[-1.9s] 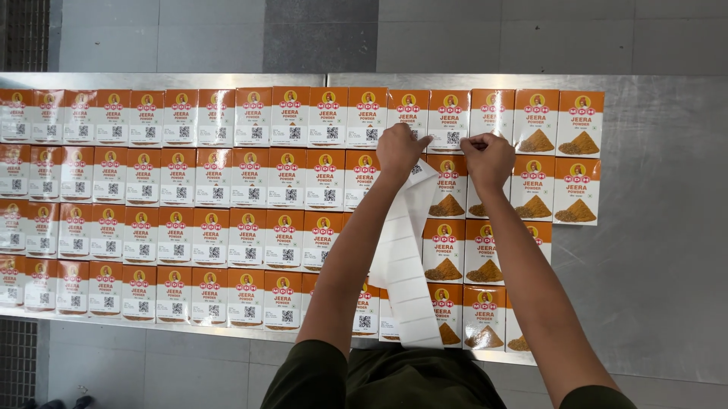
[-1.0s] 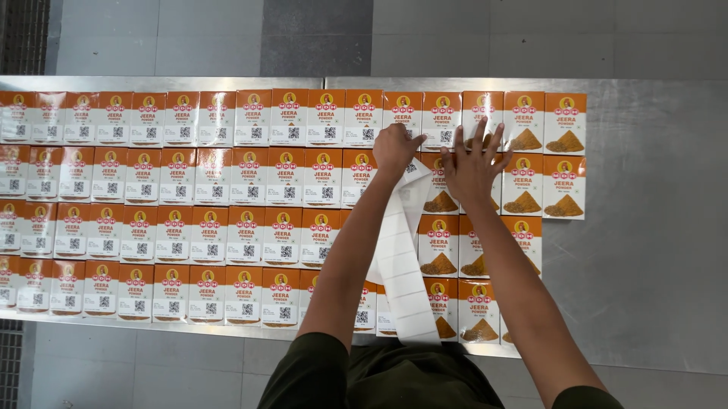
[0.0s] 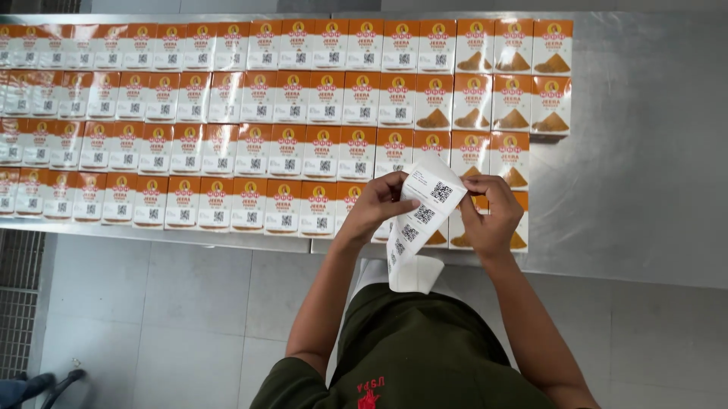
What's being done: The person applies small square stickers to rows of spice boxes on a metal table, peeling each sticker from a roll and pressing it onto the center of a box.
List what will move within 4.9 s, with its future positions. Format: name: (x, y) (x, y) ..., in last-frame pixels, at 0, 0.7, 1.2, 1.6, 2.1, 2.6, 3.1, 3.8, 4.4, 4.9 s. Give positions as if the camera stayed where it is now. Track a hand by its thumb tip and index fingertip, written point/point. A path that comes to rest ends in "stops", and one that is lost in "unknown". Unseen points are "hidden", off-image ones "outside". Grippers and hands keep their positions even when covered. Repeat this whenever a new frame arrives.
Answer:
long white backing strip of QR stickers: (421, 222) (415, 268) (349, 289) (319, 322) (333, 304) (338, 303) (339, 301) (396, 248) (381, 294) (400, 279)
small white QR sticker: (433, 186) (436, 224) (425, 229) (423, 231) (424, 233) (431, 237) (451, 232) (488, 213) (464, 224) (433, 244)
left hand: (417, 201)/(420, 189) (426, 248)/(423, 233) (419, 250)/(418, 239) (416, 250)/(416, 242) (419, 252)/(419, 240) (421, 252)/(417, 239) (413, 250)/(408, 238) (390, 241)/(388, 227) (416, 255)/(415, 249) (424, 232)/(419, 234)
right hand: (463, 189)/(470, 184) (428, 244)/(430, 233) (427, 250)/(428, 242) (428, 253)/(427, 244) (430, 247)/(431, 242) (441, 235)/(445, 232) (467, 222)/(470, 221) (503, 209)/(507, 209) (477, 220)/(482, 218) (443, 235)/(448, 237)

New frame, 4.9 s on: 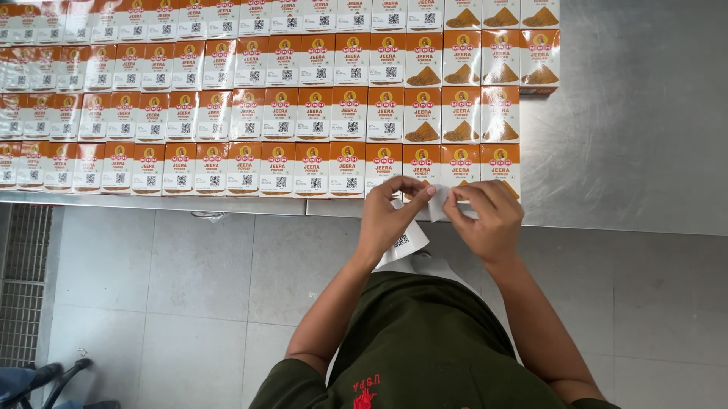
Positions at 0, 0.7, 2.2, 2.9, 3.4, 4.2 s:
long white backing strip of QR stickers: (405, 241) (411, 236) (406, 222) (406, 201) stops
small white QR sticker: (439, 202) (444, 185) (436, 117) (429, 75) (427, 68) (427, 63)
left hand: (430, 191)/(425, 195) (431, 185)/(433, 185) (419, 145)/(413, 145) (416, 123)/(411, 127) (415, 119)/(409, 123) (413, 117)/(410, 121)
right hand: (450, 192)/(456, 192) (437, 204)/(442, 201) (455, 149)/(458, 147) (448, 122)/(451, 123) (444, 120)/(447, 122) (442, 119)/(445, 120)

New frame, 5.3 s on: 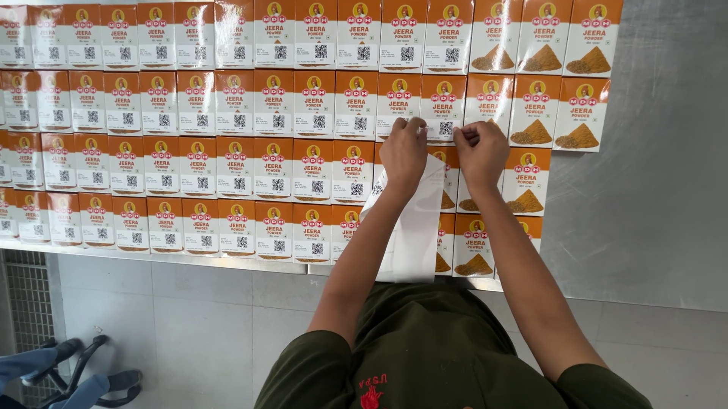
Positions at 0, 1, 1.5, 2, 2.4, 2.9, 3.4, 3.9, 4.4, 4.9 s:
long white backing strip of QR stickers: (414, 227) (416, 232) (417, 258) (437, 268) (414, 289) (422, 301) (422, 279) (425, 280) (393, 280) (396, 323)
small white QR sticker: (440, 128) (428, 170) stops
small white QR sticker: hidden hidden hidden (444, 245) (435, 253) (428, 264) (427, 268) (448, 280) (495, 251) (455, 273)
left hand: (424, 130)/(420, 126) (424, 136)/(419, 127) (423, 185)/(418, 181) (420, 259)/(422, 241) (421, 262)/(419, 250) (423, 281)/(426, 274) (421, 288)/(428, 282) (422, 288)/(424, 280) (355, 264)/(354, 260) (434, 292)/(431, 284)
right hand: (454, 130)/(462, 134) (455, 149)/(470, 119) (443, 236)/(445, 223) (480, 238)/(483, 226) (441, 277)/(443, 270) (433, 291)/(435, 286) (434, 296)/(435, 293) (454, 280)/(459, 280) (520, 255)/(525, 253) (471, 275)/(479, 278)

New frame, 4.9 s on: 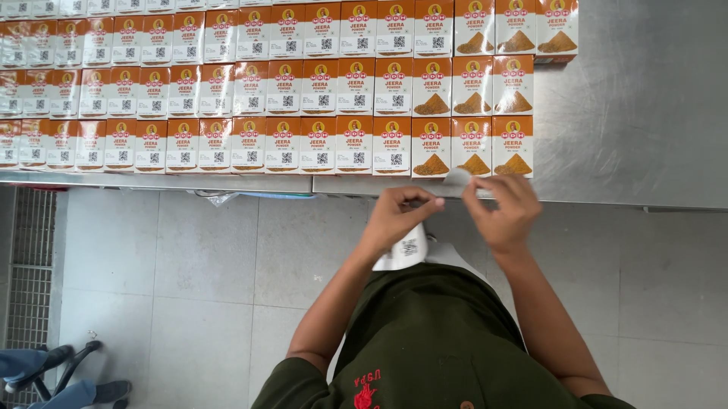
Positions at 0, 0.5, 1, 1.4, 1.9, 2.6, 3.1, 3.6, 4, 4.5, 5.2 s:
long white backing strip of QR stickers: (404, 247) (409, 240) (413, 226) (412, 219) (409, 204) (410, 203) (409, 202) (410, 204) (403, 208) (422, 202) (417, 210)
small white QR sticker: (458, 178) (446, 190) (444, 174) (438, 144) (423, 114) (427, 85) (429, 78) (429, 96) (408, 69) stops
left hand: (440, 209)/(437, 208) (431, 188)/(433, 188) (423, 180)/(419, 182) (416, 167)/(410, 168) (410, 144)/(405, 146) (410, 141)/(404, 144) (411, 141)/(402, 142) (410, 142)/(396, 145) (415, 149)/(403, 160) (411, 171)/(407, 165) (422, 193)/(418, 186)
right hand: (473, 180)/(481, 179) (442, 200)/(447, 197) (467, 182)/(457, 180) (453, 167)/(456, 162) (443, 145)/(449, 142) (442, 139)/(447, 138) (441, 138)/(447, 138) (441, 140)/(451, 140) (412, 209)/(424, 171) (445, 190)/(441, 176) (423, 194)/(426, 180)

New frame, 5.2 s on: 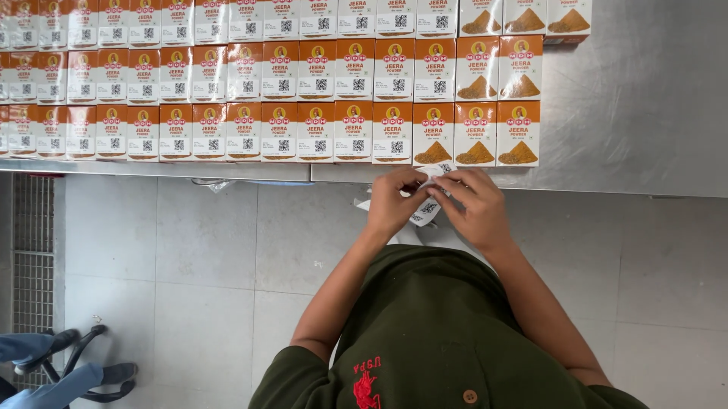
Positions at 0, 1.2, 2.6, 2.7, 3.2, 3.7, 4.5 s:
long white backing strip of QR stickers: (425, 206) (425, 197) (406, 196) (401, 196) (408, 228) (423, 223) (416, 220)
small white QR sticker: (436, 170) (430, 171) (487, 161) (491, 158) (465, 169) (446, 184) (447, 175)
left hand: (430, 188)/(426, 180) (427, 192)/(429, 184) (403, 175)/(392, 169) (390, 168)/(391, 164) (440, 195)/(441, 193) (440, 177)/(444, 183) (431, 181)/(430, 182)
right hand: (432, 191)/(436, 176) (435, 192)/(437, 183) (509, 156)/(514, 151) (511, 155)/(516, 150) (475, 168)/(482, 165) (451, 186)/(456, 184) (468, 176)/(461, 176)

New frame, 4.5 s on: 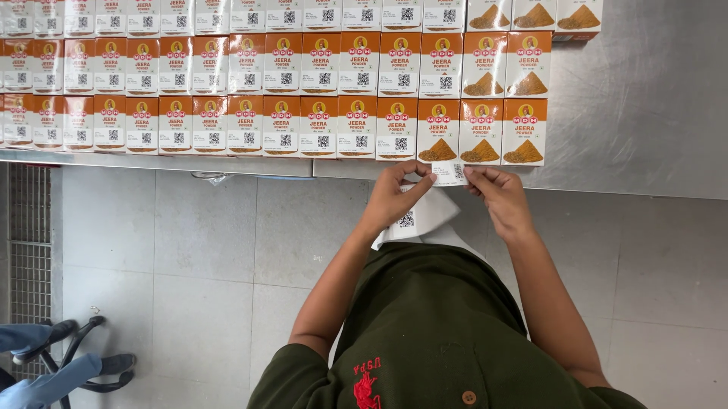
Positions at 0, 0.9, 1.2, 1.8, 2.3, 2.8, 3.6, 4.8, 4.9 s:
long white backing strip of QR stickers: (417, 218) (415, 205) (418, 208) (417, 207) (414, 205) (409, 211) (440, 189) (440, 184) (440, 183)
small white QR sticker: (449, 173) (440, 160) (442, 157) (441, 156) (443, 156) (438, 151) stops
left hand: (434, 179)/(432, 180) (423, 162)/(417, 165) (424, 161)/(417, 164) (425, 160)/(418, 165) (426, 160)/(410, 168) (421, 155)/(410, 166) (425, 186)/(426, 175) (434, 192)/(435, 186) (433, 193)/(436, 184)
right hand: (471, 173)/(463, 174) (456, 160)/(462, 161) (458, 158)/(464, 159) (455, 158)/(462, 160) (457, 156)/(469, 164) (430, 199)/(448, 175) (466, 181)/(470, 172) (445, 193)/(446, 185) (442, 195)/(445, 184)

